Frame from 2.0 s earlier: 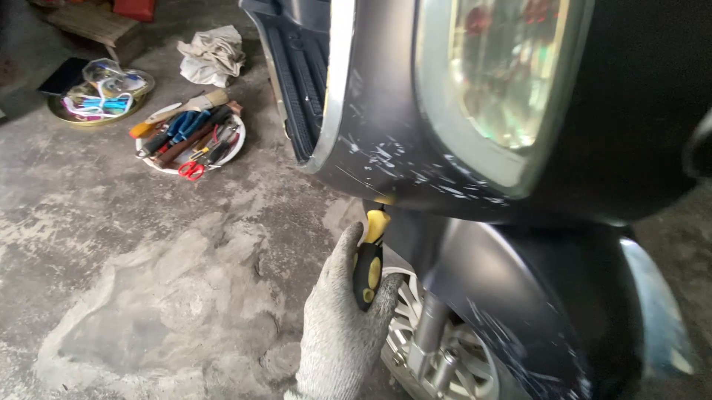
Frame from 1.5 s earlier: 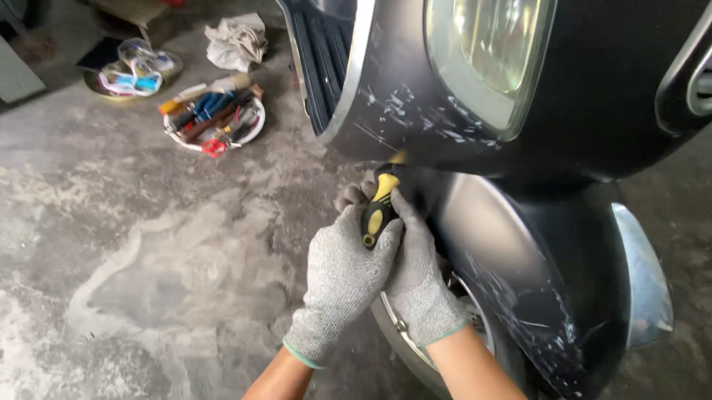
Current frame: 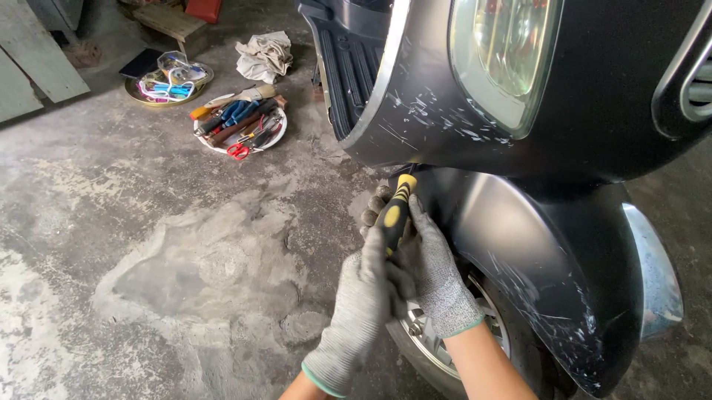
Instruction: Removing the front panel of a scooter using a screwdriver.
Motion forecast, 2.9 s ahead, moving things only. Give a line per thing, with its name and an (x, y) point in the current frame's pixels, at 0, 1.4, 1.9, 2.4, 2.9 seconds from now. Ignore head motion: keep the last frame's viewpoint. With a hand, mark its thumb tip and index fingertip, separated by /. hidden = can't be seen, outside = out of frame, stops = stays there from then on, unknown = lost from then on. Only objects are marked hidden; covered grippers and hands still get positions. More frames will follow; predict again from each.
left hand: (374, 234)/(392, 265) (402, 250)/(376, 230) (370, 242)/(415, 275) (365, 242)/(409, 276) (366, 245)/(410, 279)

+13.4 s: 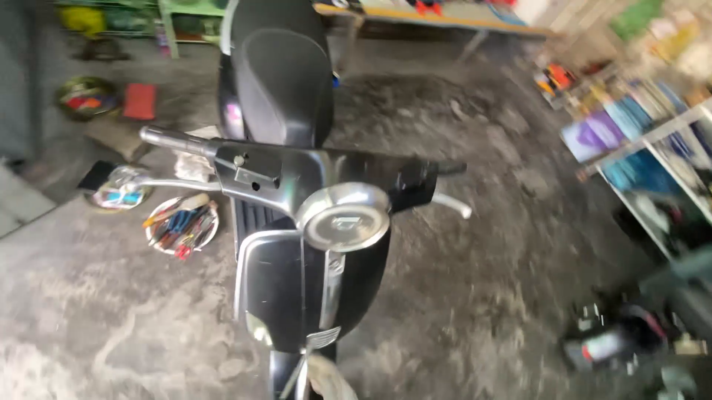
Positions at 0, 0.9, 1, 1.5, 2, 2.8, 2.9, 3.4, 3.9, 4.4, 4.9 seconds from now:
yellow and black screwdriver: hidden (351, 314) (350, 311) (345, 303) (339, 299) (329, 303) (321, 301) (328, 291) (328, 288) stops
left hand: (272, 377)/(263, 347) (376, 336)/(348, 315) (376, 334)/(349, 315) (361, 315)/(339, 309) (368, 372)/(363, 321) (342, 335)/(332, 327) (323, 347)/(331, 343) (332, 333)/(351, 340) (343, 328)/(349, 336) (355, 315)/(362, 331) (347, 320)/(356, 334)
right hand: (299, 375)/(291, 375) (331, 278)/(327, 282) (332, 276)/(327, 282) (339, 274)/(322, 278) (330, 270)/(321, 273) (323, 264)/(315, 267) (321, 265)/(313, 265) (324, 261)/(316, 264) (321, 256)/(313, 258) stops

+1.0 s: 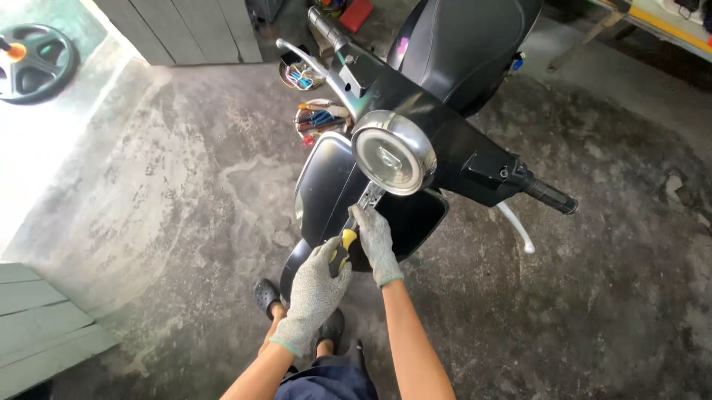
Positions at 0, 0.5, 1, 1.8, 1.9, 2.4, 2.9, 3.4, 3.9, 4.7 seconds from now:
yellow and black screwdriver: (346, 241) (347, 233) (345, 226) (338, 226) (335, 222) (345, 219) (346, 216) (353, 216) (349, 216) (346, 222)
left hand: (346, 266)/(338, 237) (344, 242)/(335, 229) (320, 285)/(339, 245) (323, 248)/(323, 240) (307, 247)/(318, 254) (320, 244)/(335, 264) (328, 245)/(335, 260) (340, 239)/(343, 261) (332, 239)/(339, 260) (344, 260)/(317, 236)
right hand: (355, 210)/(351, 214) (362, 213)/(348, 207) (360, 207)/(353, 205) (358, 200)/(351, 198) (357, 200)/(351, 196) (361, 198)/(354, 197) (362, 193)/(356, 191) (364, 196)/(356, 194) stops

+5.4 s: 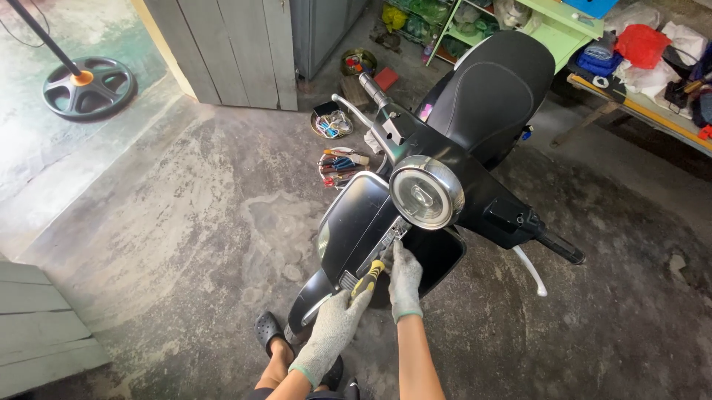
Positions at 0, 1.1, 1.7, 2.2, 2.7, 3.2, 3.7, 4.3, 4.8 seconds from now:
yellow and black screwdriver: (374, 270) (362, 258) (269, 265) (343, 291) (355, 282) (333, 293) (298, 288) (246, 268) (316, 268)
left hand: (369, 292)/(356, 297) (344, 260)/(343, 283) (258, 276)/(265, 297) (331, 315)/(324, 302) (349, 308)/(334, 295) (325, 315)/(315, 307) (275, 304)/(273, 297) (225, 289)/(220, 282) (295, 289)/(289, 281)
right hand: (392, 245)/(388, 245) (399, 246)/(405, 237) (402, 238)/(409, 234) (401, 245)/(397, 245) (398, 251)/(394, 246) (400, 244)/(397, 240) (404, 241)/(399, 242) (404, 244)/(405, 253) (399, 245)/(405, 249)

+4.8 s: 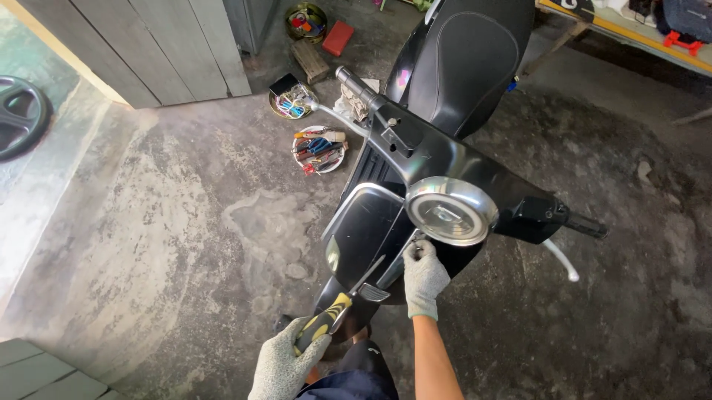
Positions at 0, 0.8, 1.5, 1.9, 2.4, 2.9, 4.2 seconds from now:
yellow and black screwdriver: (339, 304) (382, 298) (383, 299) (383, 299) (385, 302) (382, 304) (382, 296)
left hand: (326, 338)/(315, 324) (391, 328)/(365, 311) (392, 335)/(362, 311) (396, 339)/(365, 312) (373, 321)/(368, 314) (371, 344)/(367, 336) (381, 321)/(382, 333)
right hand: (412, 245)/(418, 247) (398, 260)/(387, 260) (399, 258)/(387, 258) (399, 258)/(387, 257) (400, 262)/(392, 260) (401, 263)/(391, 262) (405, 247)/(398, 248)

